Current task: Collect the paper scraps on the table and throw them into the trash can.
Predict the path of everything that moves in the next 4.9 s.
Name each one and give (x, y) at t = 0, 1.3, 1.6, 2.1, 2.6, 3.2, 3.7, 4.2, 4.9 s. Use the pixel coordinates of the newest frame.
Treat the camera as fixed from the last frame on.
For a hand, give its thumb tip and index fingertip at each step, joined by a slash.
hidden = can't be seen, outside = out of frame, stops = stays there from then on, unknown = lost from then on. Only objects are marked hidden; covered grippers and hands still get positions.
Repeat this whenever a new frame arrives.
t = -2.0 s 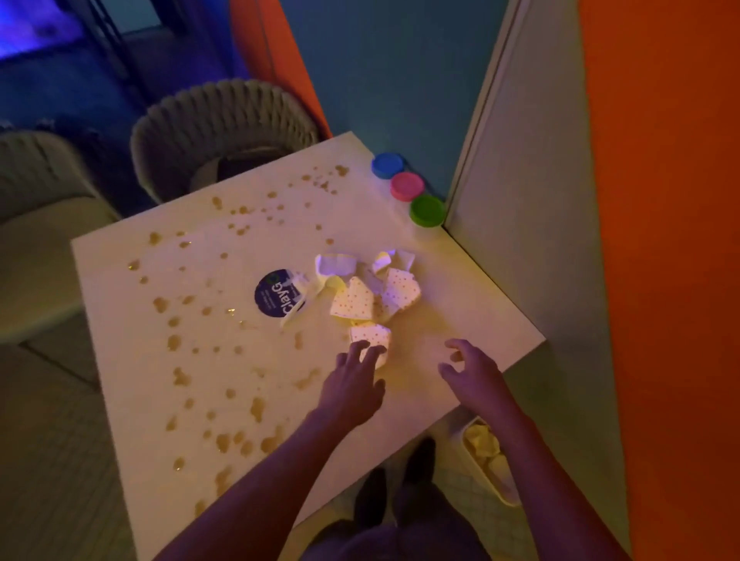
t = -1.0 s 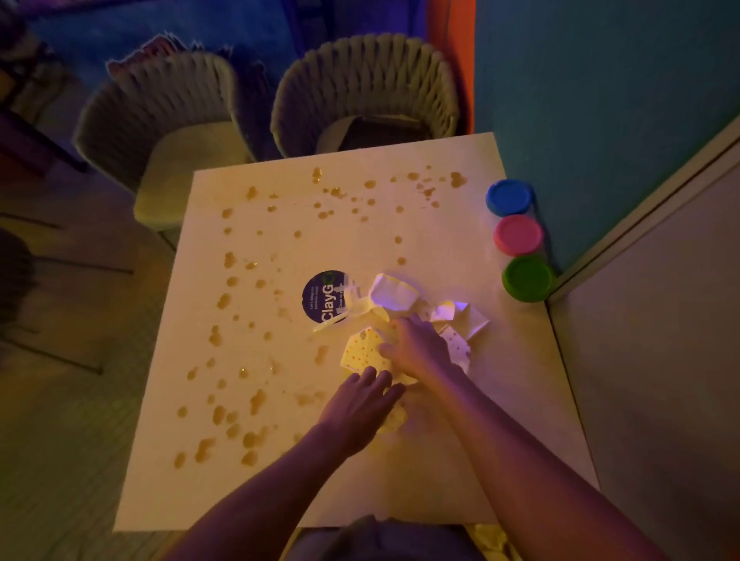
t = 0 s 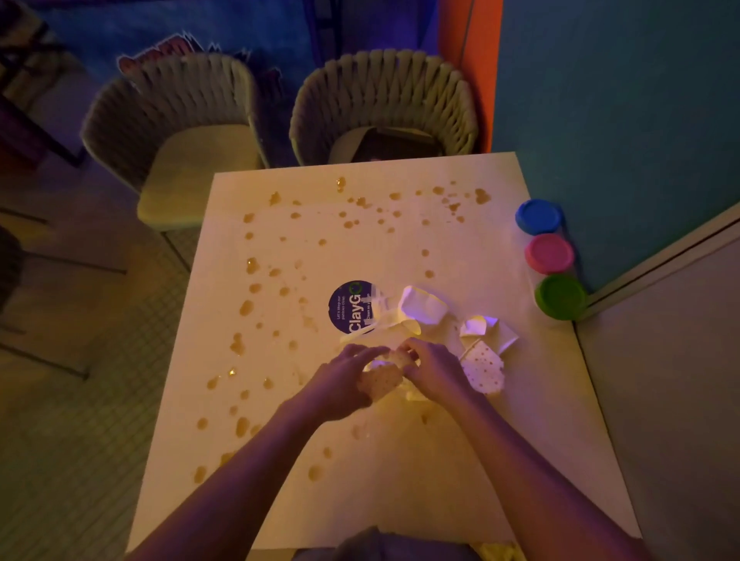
crushed dotted paper cup: (379, 381) (360, 354) (371, 352) (381, 364) (381, 382) (390, 395) (410, 404) (410, 435) outside
flattened dotted paper cup: (400, 363) (431, 379) (431, 379) (416, 383) (412, 386) (420, 387) (444, 384) (458, 438) outside
crumpled white paper scrap: (423, 305) (409, 310) (419, 308) (426, 367) (421, 374) (431, 368) (457, 371) (478, 424) outside
left hand: (365, 401)/(387, 346) (375, 357)/(362, 325) (386, 359)/(373, 326) (393, 372)/(385, 338) (395, 392)/(385, 356) (403, 406)/(390, 370) (421, 421)/(411, 382) (418, 456)/(420, 408) outside
right hand: (400, 361)/(399, 353) (414, 332)/(411, 294) (415, 332)/(423, 288) (415, 388)/(425, 338) (417, 393)/(424, 346) (429, 386)/(428, 363) (446, 392)/(452, 367) (467, 433)/(473, 411) outside

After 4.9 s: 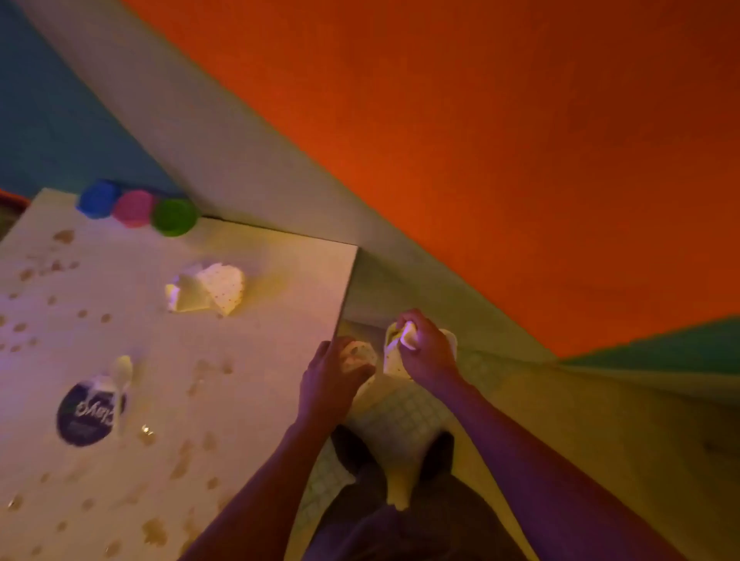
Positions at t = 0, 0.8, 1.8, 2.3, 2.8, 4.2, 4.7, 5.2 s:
crushed dotted paper cup: (358, 357) (440, 378) (416, 344) (416, 344) (416, 348) hidden hidden hidden
flattened dotted paper cup: (395, 356) (481, 391) (427, 350) (424, 348) (430, 348) hidden hidden hidden
crumpled white paper scrap: (408, 335) (490, 373) (427, 347) (424, 346) (431, 347) hidden hidden hidden
dotted paper scrap: (223, 287) (223, 287) (223, 287) (223, 287) (223, 287) (223, 287) (229, 289) (237, 295)
left hand: (374, 369)/(353, 342) (449, 384)/(435, 365) (417, 347)/(417, 348) (421, 354)/(415, 343) (417, 360)/(411, 334) (216, 349)/(197, 331) (178, 292)/(154, 282) (186, 292)/(166, 281)
right hand: (406, 345)/(398, 327) (485, 379)/(484, 365) (422, 352)/(429, 337) (414, 360)/(424, 337) (425, 361)/(433, 332) (269, 315)/(264, 299) (220, 283)/(217, 257) (227, 281)/(224, 267)

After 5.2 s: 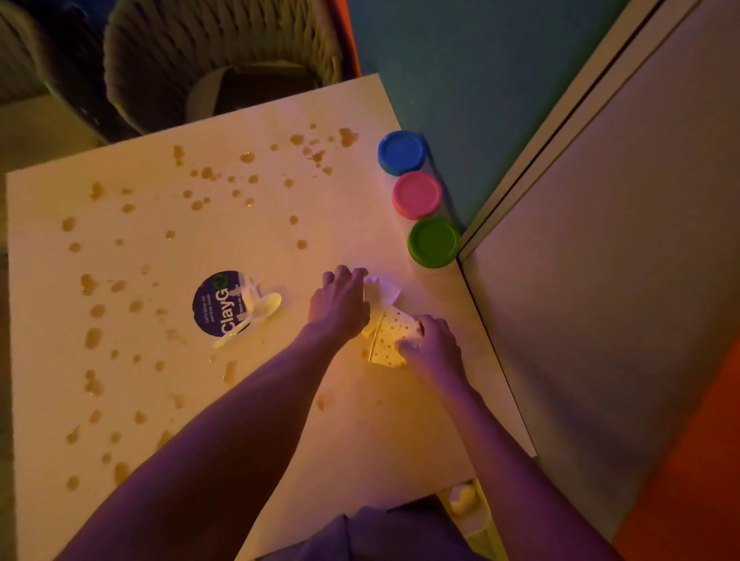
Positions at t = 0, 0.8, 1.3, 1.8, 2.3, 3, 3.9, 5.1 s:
dotted paper scrap: (393, 338) (331, 355) (285, 362) (329, 404) (419, 525) outside (469, 534) (459, 499)
folded white paper scrap: (379, 294) (269, 337) (239, 374) (255, 372) (367, 511) outside (457, 515) (451, 487)
white plastic spoon: (251, 317) (269, 305) (263, 312) (279, 304) (394, 417) outside (475, 509) (464, 479)
left hand: (366, 304)/(364, 273) (252, 316)/(264, 323) (246, 332)/(237, 317) (258, 329)/(258, 325) (387, 454)/(377, 444) outside (467, 509)/(463, 498) (453, 488)/(464, 471)
right hand: (401, 341)/(413, 318) (341, 362)/(334, 354) (297, 368)/(299, 344) (330, 407)/(339, 391) (412, 498)/(419, 494) outside (473, 533)/(478, 532) (468, 506)/(481, 505)

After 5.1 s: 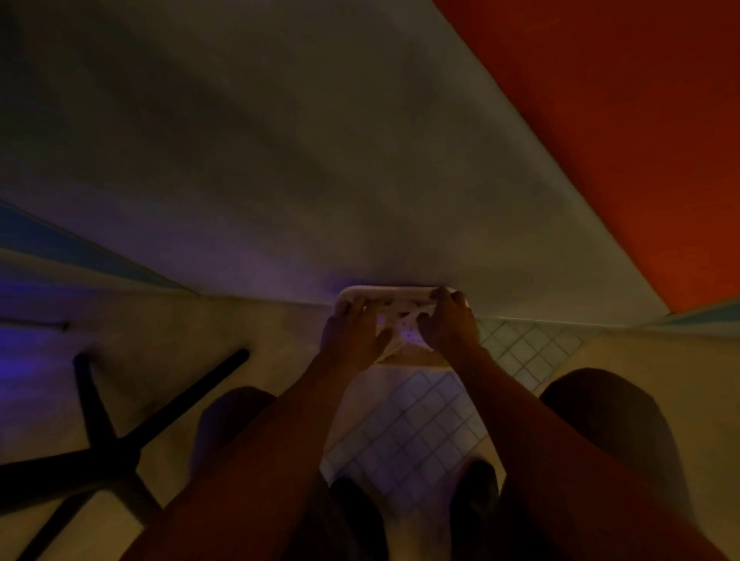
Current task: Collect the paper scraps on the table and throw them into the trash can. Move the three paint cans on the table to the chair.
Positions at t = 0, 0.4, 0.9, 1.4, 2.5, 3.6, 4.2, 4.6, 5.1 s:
dotted paper scrap: (412, 327) (409, 305) hidden hidden hidden hidden hidden hidden hidden
white plastic spoon: (387, 308) (362, 287) hidden hidden hidden hidden hidden hidden hidden
left hand: (389, 330)/(377, 302) (385, 359)/(368, 310) unknown
right hand: (422, 318)/(432, 298) (418, 319)/(416, 306) unknown

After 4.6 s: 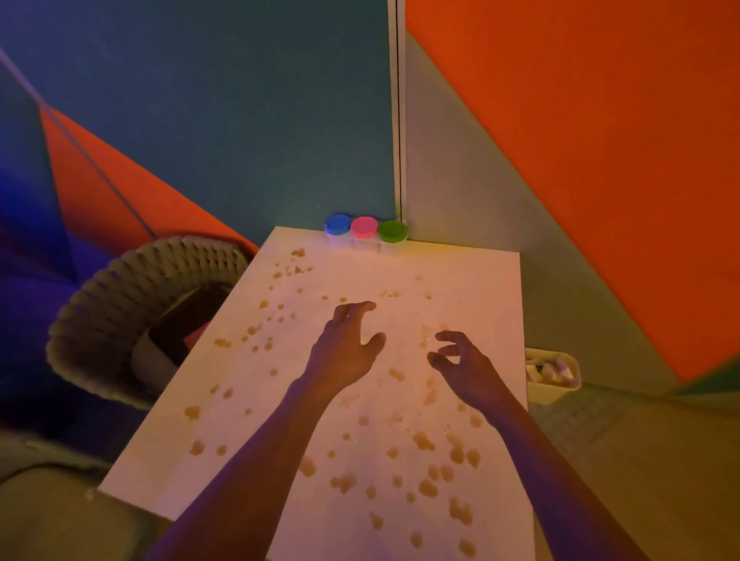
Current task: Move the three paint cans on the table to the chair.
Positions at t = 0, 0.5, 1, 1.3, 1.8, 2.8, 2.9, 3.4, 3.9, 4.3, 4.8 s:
set of three paint cans with blue, pink and green lids: (364, 230) (364, 230) (364, 230) (366, 229) (362, 229) (269, 324) (253, 340) (97, 431) outside outside outside
left hand: (381, 333)/(372, 302) (342, 268)/(335, 242) (331, 229)/(328, 213) (332, 227)/(326, 214) (325, 222)/(325, 214) (201, 333)/(196, 313) (181, 353)/(174, 332) (12, 484)/outside outside outside outside
right hand: (430, 352)/(435, 337) (385, 276)/(394, 264) (378, 231)/(396, 224) (388, 233)/(405, 230) (391, 236)/(403, 230) (324, 329)/(329, 327) (311, 342)/(313, 339) (165, 407)/(174, 390) (50, 479)/(56, 465) (24, 489)/(21, 483) (3, 487)/(15, 477)

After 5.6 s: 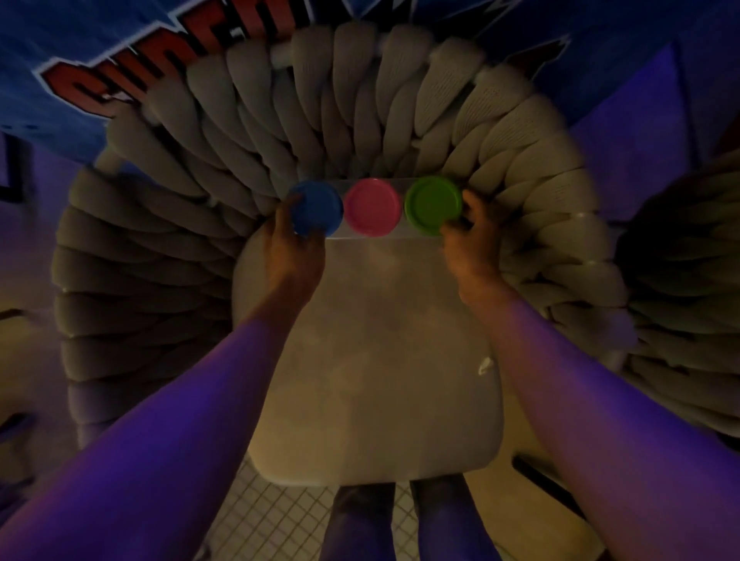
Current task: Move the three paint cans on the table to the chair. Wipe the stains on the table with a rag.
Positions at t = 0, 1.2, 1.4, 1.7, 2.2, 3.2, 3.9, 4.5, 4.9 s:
set of three paint cans with blue, pink and green lids: (372, 207) (354, 194) stops
left hand: (311, 227)/(295, 194) (576, 414)/(601, 366) outside/(725, 476) outside outside outside outside outside outside
right hand: (440, 224)/(458, 198) (659, 494)/(657, 454) outside outside outside outside outside outside outside

